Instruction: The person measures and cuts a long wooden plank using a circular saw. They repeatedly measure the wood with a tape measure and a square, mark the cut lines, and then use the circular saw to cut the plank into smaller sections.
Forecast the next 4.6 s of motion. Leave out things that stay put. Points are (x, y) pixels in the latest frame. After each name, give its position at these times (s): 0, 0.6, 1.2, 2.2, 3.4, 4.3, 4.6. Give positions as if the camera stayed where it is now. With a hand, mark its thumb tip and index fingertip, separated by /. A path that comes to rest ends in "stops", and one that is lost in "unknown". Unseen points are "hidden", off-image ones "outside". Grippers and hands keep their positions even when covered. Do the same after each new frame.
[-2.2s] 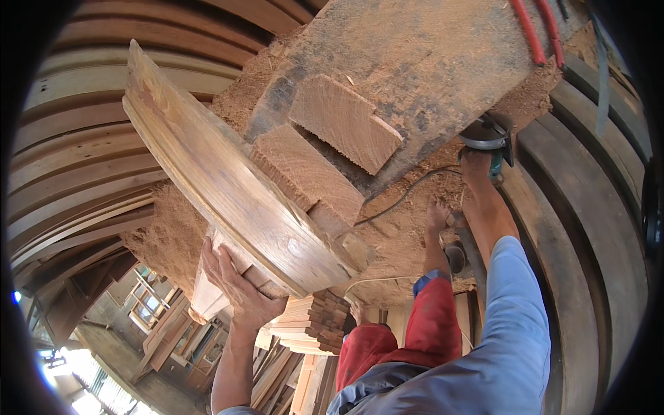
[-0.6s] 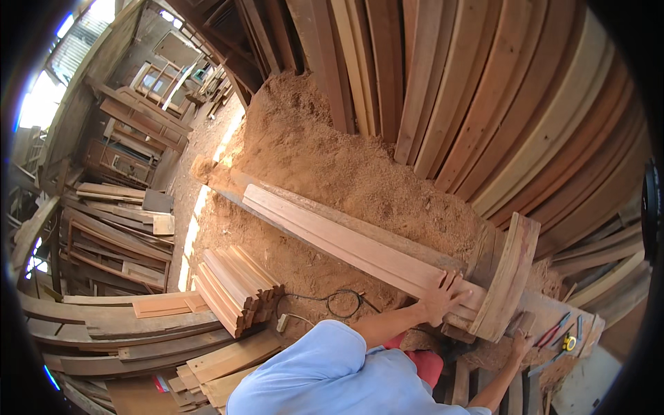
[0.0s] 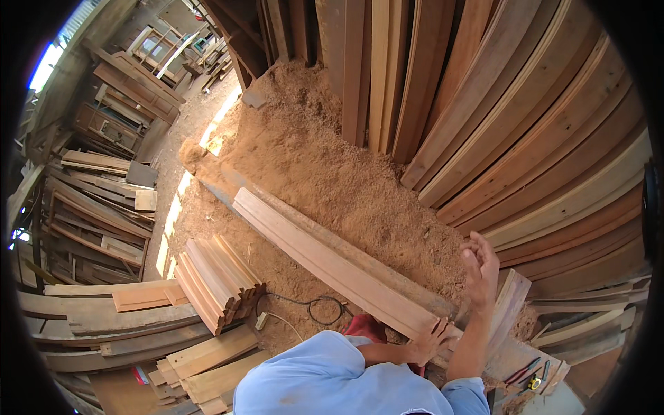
long wooden plank: (340, 275) (378, 300) (397, 304) (398, 305) (456, 355) (402, 311) (397, 302)
wooden saw guide jig: (505, 311) (483, 323) (510, 345) (518, 348) stops
metal try square: (531, 390) (531, 390) (531, 390) (531, 390) (524, 339) (488, 357) (488, 350)
left hand: (432, 356)/(455, 337) (422, 355)/(452, 334) (425, 346)/(447, 319) (437, 332)/(443, 313) (517, 330)/(514, 335) (434, 326)/(430, 307) (431, 317)/(428, 298)
right hand: (469, 255)/(474, 238) (467, 371)/(473, 383) (486, 383)/(485, 377) (502, 393)/(505, 403) (522, 383)/(522, 391) (464, 375)/(463, 374) (463, 367)/(463, 363)

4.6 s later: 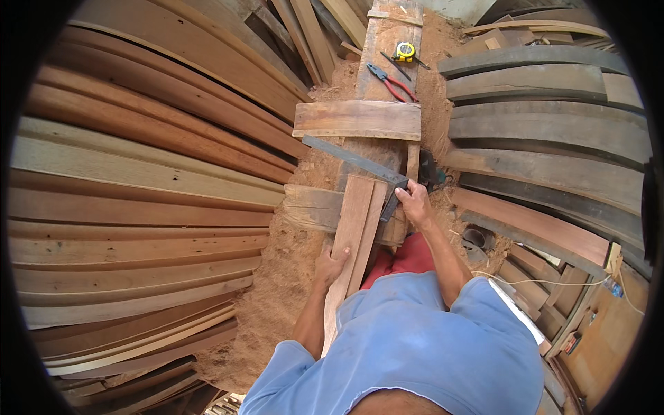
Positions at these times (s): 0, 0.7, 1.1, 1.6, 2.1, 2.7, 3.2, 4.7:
long wooden plank: (337, 296) (336, 302) (333, 302) (341, 295) (343, 290) (343, 287) (343, 287) (349, 290)
metal try square: (368, 166) (361, 176) (359, 173) (353, 172) (341, 177) (342, 177) (371, 149) (340, 177)
left hand: (348, 249)/(334, 250) (350, 258)/(336, 255) (350, 265)/(338, 255) (358, 268)/(337, 264) (360, 274)/(339, 268) (361, 272)/(336, 262) (367, 199)/(370, 184) (371, 215)/(346, 206)
right hand: (398, 191)/(394, 188) (395, 194)/(390, 190) (391, 193)/(387, 190) (383, 193)/(382, 194) (376, 194)/(374, 192) (377, 193)/(375, 196) (401, 175)/(396, 179) (374, 192)/(377, 194)

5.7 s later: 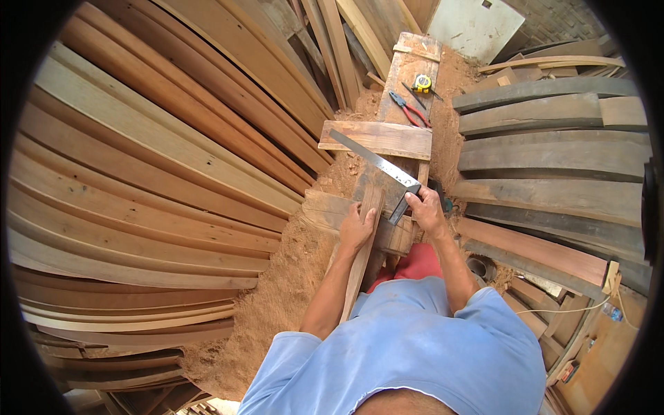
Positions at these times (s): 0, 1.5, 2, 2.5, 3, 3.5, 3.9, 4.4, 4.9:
long wooden plank: (354, 282) (356, 290) (361, 261) (354, 283) (351, 288) (354, 297) (354, 297) (366, 297) (365, 299)
metal try square: (386, 166) (382, 160) (365, 146) (390, 193) (394, 196) (390, 172) (360, 139) (366, 150) (371, 118)
left hand: (372, 211)/(356, 203) (367, 242)/(344, 223) (352, 185)/(346, 172) (352, 200)/(356, 204) (360, 207)/(362, 208) (359, 206)/(360, 204) (367, 277)/(378, 275) (319, 361)/(336, 353) (320, 357)/(325, 350)
right hand: (407, 192)/(405, 195) (409, 182)/(405, 181) (376, 188)/(378, 182) (367, 234)/(382, 230) (367, 234)/(382, 230) (370, 209)/(379, 199) (371, 167)/(379, 168) (371, 180)/(380, 169) (376, 151)/(382, 139)

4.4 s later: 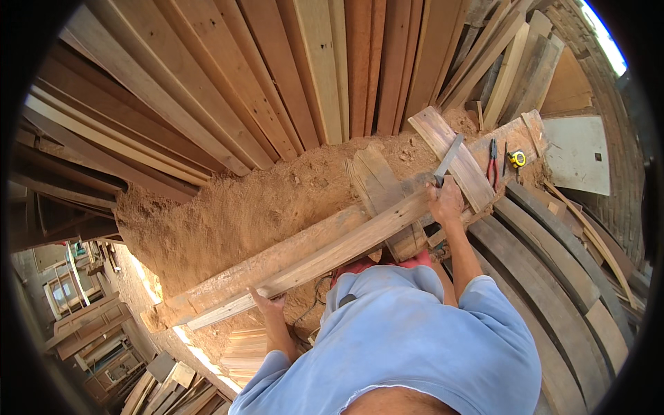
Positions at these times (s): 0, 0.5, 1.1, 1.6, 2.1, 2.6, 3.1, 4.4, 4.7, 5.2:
long wooden plank: (327, 259) (323, 260) (324, 259) (327, 269) (329, 275) (321, 265) (325, 256) (324, 248) stops
metal try square: (447, 161) (472, 144) stops
black pencil: (505, 159) (505, 159) (505, 159) (505, 159) (505, 159) (505, 159) (505, 159) (501, 160) (511, 164) (463, 169)
left hand: (250, 286)/(266, 288) (252, 283)/(259, 278) (249, 284)/(256, 278) (259, 296)/(264, 292) (265, 309)/(272, 295) (259, 294)/(268, 281) (296, 282)/(297, 296) (369, 209)/(356, 213) (368, 210)/(356, 214) (373, 209)/(361, 214)
right hand: (428, 185)/(441, 183) (453, 169)/(464, 165) (463, 176)/(472, 170) (425, 202)/(423, 203) (419, 198)/(429, 203) (423, 195)/(435, 201) (415, 191)/(425, 197) (499, 173)/(501, 172) (507, 171)/(510, 174) (462, 183)/(468, 176)

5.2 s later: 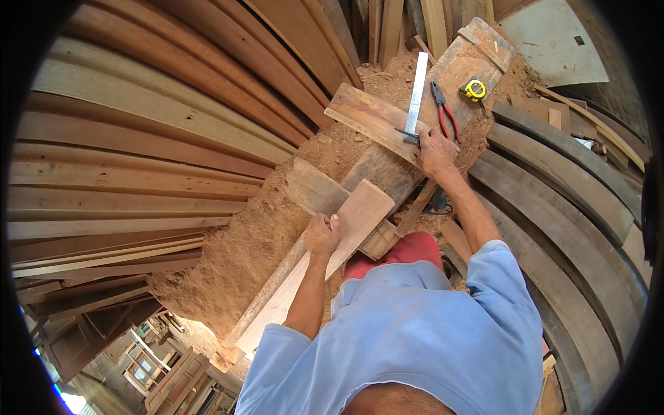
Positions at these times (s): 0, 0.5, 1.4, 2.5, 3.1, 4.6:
long wooden plank: (313, 266) (315, 267) (314, 277) (311, 280) (311, 279) (295, 259)
metal try square: (415, 104) (412, 105) (361, 175) (359, 173) (356, 171) (340, 179)
black pencil: (411, 135) (401, 129) (401, 195) (396, 192) (394, 193) (379, 198)
left hand: (335, 216)/(327, 224) (342, 239)/(325, 229) (348, 252)/(332, 237) (347, 255)/(330, 236) (346, 254)/(329, 236) (364, 220)/(358, 187)
right hand: (419, 149)/(423, 138) (412, 138)/(420, 131) (388, 203)/(387, 203) (383, 202)/(382, 200) (382, 203)/(380, 200) (365, 208)/(364, 207)

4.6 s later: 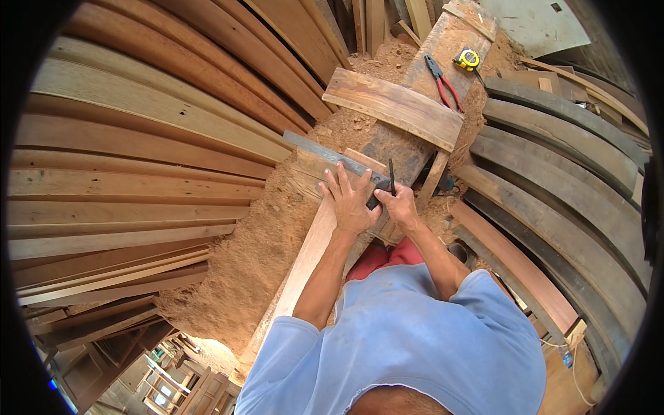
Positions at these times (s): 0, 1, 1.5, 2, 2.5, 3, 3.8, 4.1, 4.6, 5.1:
long wooden plank: (309, 254) (311, 253) (311, 258) (314, 257) (311, 257) (322, 264) (328, 253) (325, 255) (325, 257) (318, 269)
metal try square: (348, 163) (350, 159) (339, 153) (348, 158) (392, 113) (444, 68) (440, 56) stops
black pencil: (391, 176) (409, 159) (370, 153) (406, 170) (434, 139) (476, 90) (478, 79) (467, 37) (456, 42) (456, 42)
left hand: (377, 204)/(368, 169) (383, 199)/(375, 167) (383, 201)/(374, 170) (384, 200)/(375, 171) (381, 195)/(357, 163) (382, 204)/(369, 165) (386, 205)/(372, 169) (387, 207)/(372, 172) (388, 207)/(372, 173) (393, 188)/(367, 163)
right hand: (377, 191)/(376, 190) (400, 160)/(392, 150) (365, 154)/(361, 149) (402, 171)/(405, 170) (422, 141)/(424, 151) (466, 88)/(466, 98) (475, 83)/(489, 81) (471, 47)/(469, 39) (456, 118)/(473, 119) (449, 126)/(447, 123)

